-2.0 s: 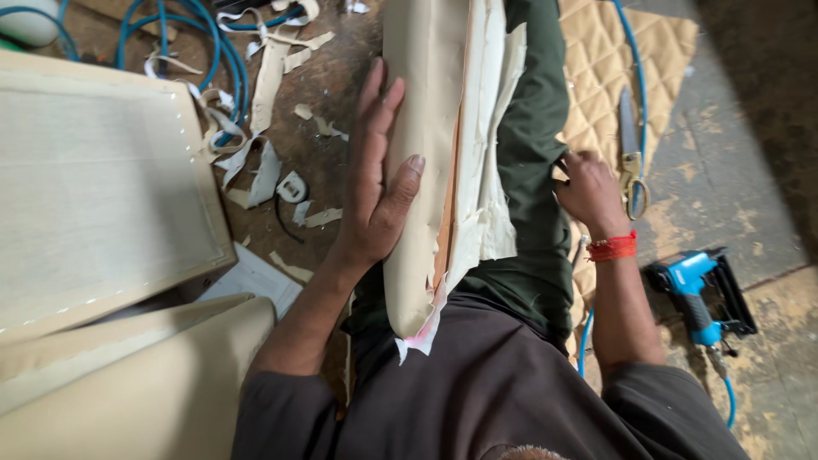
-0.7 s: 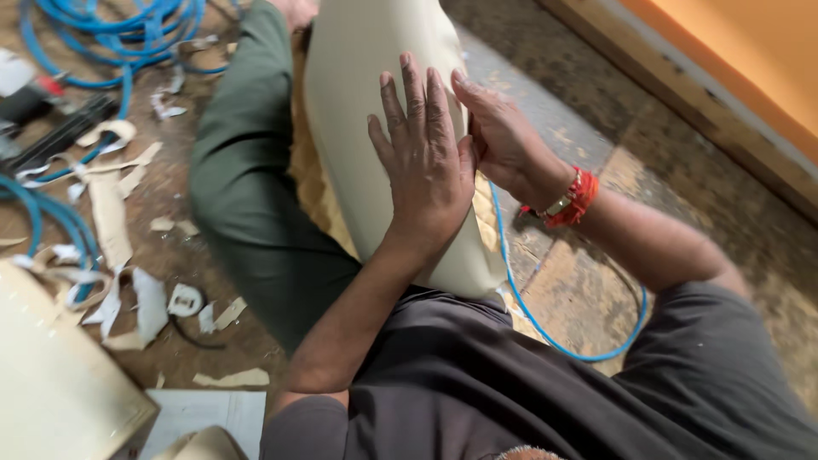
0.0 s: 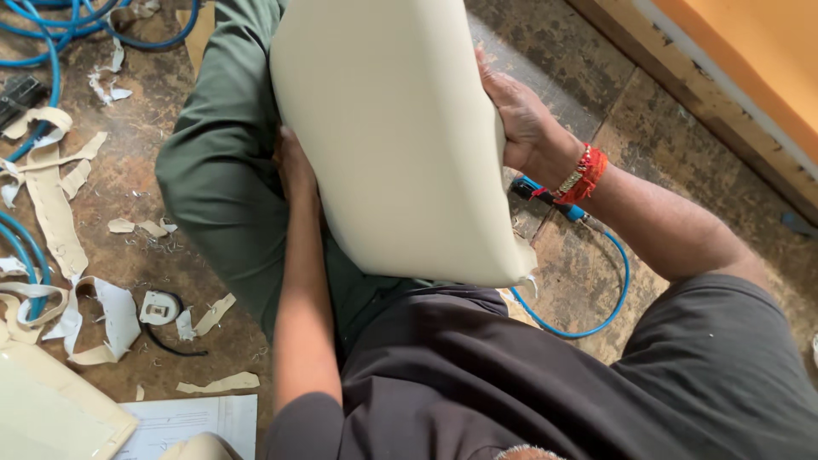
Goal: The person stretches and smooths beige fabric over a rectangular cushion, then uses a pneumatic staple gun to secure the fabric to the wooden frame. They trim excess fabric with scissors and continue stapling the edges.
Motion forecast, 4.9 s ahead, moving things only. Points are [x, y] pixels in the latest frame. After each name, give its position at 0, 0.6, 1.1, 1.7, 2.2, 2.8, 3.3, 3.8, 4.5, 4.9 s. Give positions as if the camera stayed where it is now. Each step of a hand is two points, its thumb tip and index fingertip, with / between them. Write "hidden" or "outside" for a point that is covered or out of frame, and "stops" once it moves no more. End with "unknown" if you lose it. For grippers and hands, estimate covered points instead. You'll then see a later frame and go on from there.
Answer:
beige fabric-covered cushion: [396, 128] [413, 146] [417, 134] [411, 90] [422, 71] [433, 70] [452, 88] [464, 83] [432, 80] [402, 92]
left hand: [284, 130]/[297, 128] [299, 123]/[290, 116] [358, 107]/[323, 82] [425, 92]/[389, 41] [499, 95]/[497, 23] [517, 106]/[515, 31] [508, 92]/[502, 47] [514, 85]/[506, 36] [519, 96]/[519, 21] [278, 32]/[263, 13]
right hand: [478, 55]/[440, 73] [502, 62]/[463, 75] [509, 61]/[466, 70] [503, 41]/[455, 44] [518, 23]/[462, 35] [545, 25]/[502, 32] [532, 130]/[508, 138] [562, 123]/[531, 137] [525, 24]/[480, 37] [502, 30]/[460, 42]

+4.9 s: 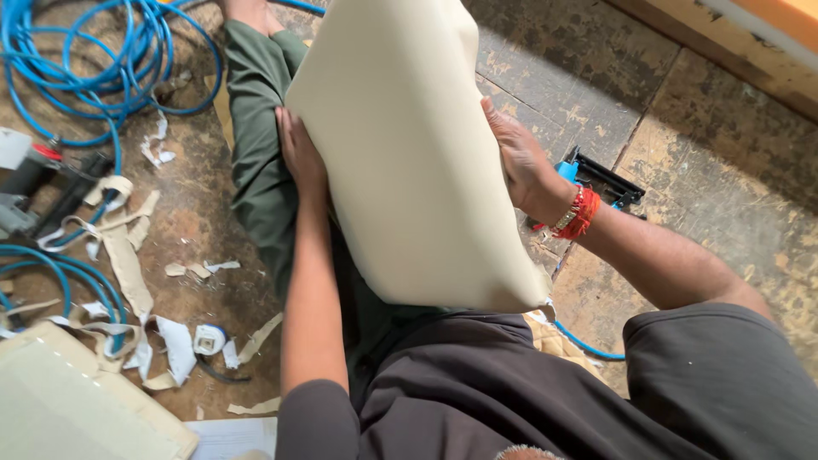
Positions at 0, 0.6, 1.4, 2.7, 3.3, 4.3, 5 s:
beige fabric-covered cushion: [409, 153] [426, 153] [404, 106] [422, 104] [446, 106] [422, 178] [408, 211]
left hand: [301, 109]/[291, 92] [299, 98]/[307, 95] [401, 40]/outside [525, 94]/[527, 14] [521, 87]/[517, 34] [299, 142]/[298, 135] [289, 162]/[300, 160]
right hand: [490, 101]/[453, 113] [501, 131]/[477, 129] [500, 117]/[464, 115] outside [540, 74]/[504, 84] [518, 131]/[491, 131] [499, 170]/[479, 175]

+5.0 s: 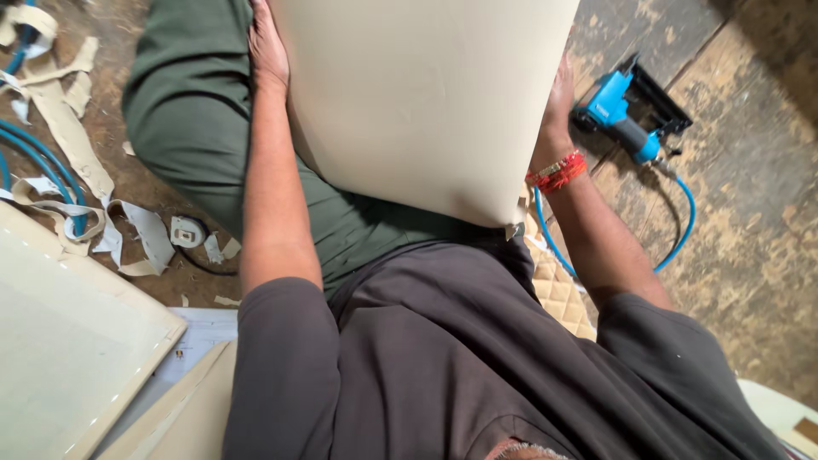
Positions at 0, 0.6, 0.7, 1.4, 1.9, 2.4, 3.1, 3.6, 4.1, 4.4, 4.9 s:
beige fabric-covered cushion: [419, 83] [425, 81] [425, 73] [436, 77] [428, 65] [451, 73] [445, 74] [463, 83] [475, 91] [457, 91] [438, 83]
left hand: outside [452, 73]/[411, 30] [481, 83]/[451, 34] [400, 61]/[357, 19] [569, 139]/[569, 90] [471, 89]/[443, 44] [522, 111]/[544, 70] [515, 113]/[548, 70] [464, 85]/[442, 23] [501, 114]/[503, 64] [528, 130]/[558, 97]
right hand: [551, 41]/[522, 43] [543, 47]/[526, 54] [543, 48]/[528, 55] [510, 49]/[505, 63] [513, 49]/[504, 61] [531, 34]/[509, 48] [578, 73]/[541, 81] [577, 117]/[561, 101] [587, 120]/[543, 109] [592, 110]/[549, 104] [582, 132]/[549, 117]

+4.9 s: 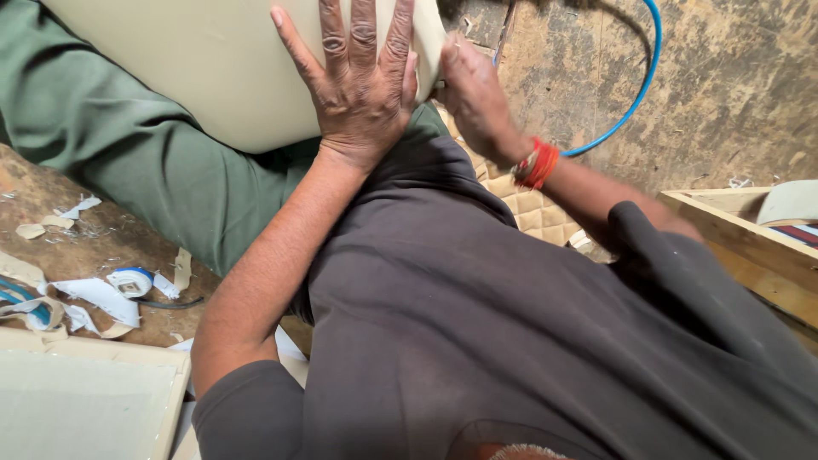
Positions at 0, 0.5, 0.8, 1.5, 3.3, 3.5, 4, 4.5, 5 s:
beige fabric-covered cushion: [262, 54] [282, 55] [273, 57] [311, 48] [295, 60] [267, 61] [24, 162] [49, 172] [42, 173]
left hand: [400, 60]/[402, 6] [407, 65]/[410, 11] [411, 63]/[417, 10] [242, 55]/[169, 26] [164, 38]/[159, 52] [151, 30]/[146, 33] [128, 247]/[7, 232] [138, 239]/[36, 245] [138, 247]/[32, 252]
right hand: [453, 36]/[415, 34] [470, 59]/[436, 39] [453, 41]/[412, 25] [448, 2]/[385, 11] [372, 19]/[338, 28] [320, 20]/[293, 37] [26, 177]/[94, 183] [83, 171]/[107, 207] [152, 226]/[138, 218]

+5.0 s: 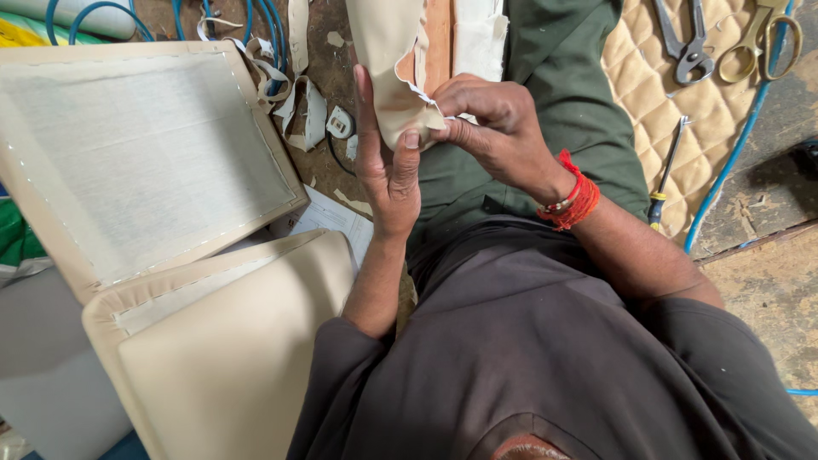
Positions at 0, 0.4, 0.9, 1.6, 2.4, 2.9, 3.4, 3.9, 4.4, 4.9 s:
beige fabric-covered cushion: [422, 57] [425, 56] [449, 54] [456, 62] [429, 56] [415, 63] [435, 65] [383, 71] [381, 71] [386, 49]
left hand: [409, 137]/[365, 89] [434, 138]/[376, 79] [449, 132]/[427, 96] [483, 123]/[472, 91] [479, 96]/[461, 88] [457, 88]/[435, 83] [318, 50]/[309, 10] [346, 160]/[345, 108] [380, 142]/[342, 118] [376, 133]/[342, 107]
right hand: [433, 135]/[431, 123] [442, 123]/[433, 123] [464, 114]/[452, 122] [490, 115]/[469, 124] [478, 115]/[453, 119] [446, 130]/[439, 122] [469, 121]/[467, 98] [386, 125]/[386, 117] [377, 126]/[372, 121] [742, 92]/outside

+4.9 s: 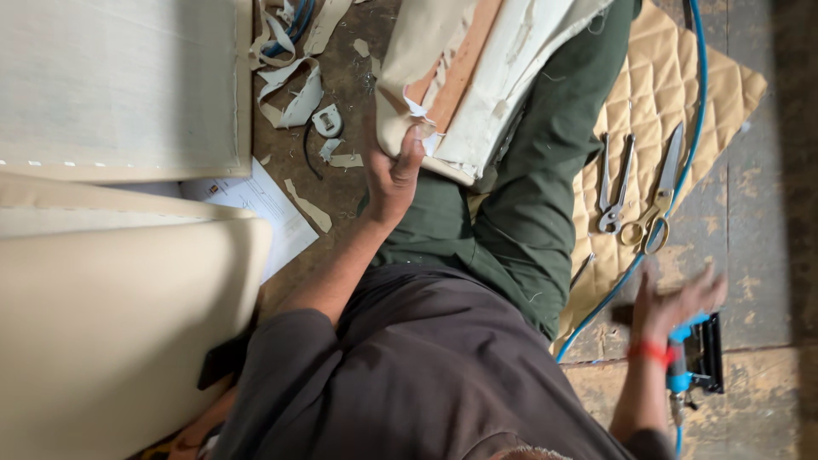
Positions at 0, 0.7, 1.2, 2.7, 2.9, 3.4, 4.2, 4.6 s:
beige fabric-covered cushion: [470, 74] [461, 76] [465, 66] [550, 27] [569, 15] outside [638, 5] [629, 53]
blue pneumatic staple gun: [690, 348] [683, 310] [523, 195] [696, 336] [677, 345] [648, 306] stops
left hand: [417, 136]/[394, 92] [426, 132]/[388, 77] [434, 131]/[390, 76] [472, 146]/[450, 66] [480, 157]/[486, 89] [512, 176]/[546, 127] [573, 235]/[603, 171] [600, 256]/[603, 198]
right hand: [642, 259]/[715, 259] [657, 315]/[681, 310] [551, 235]/[534, 170] [657, 322]/[711, 295] [638, 332]/[688, 321] [726, 64]/[681, 43] [798, 18]/[753, 1] [765, 48]/[766, 25]

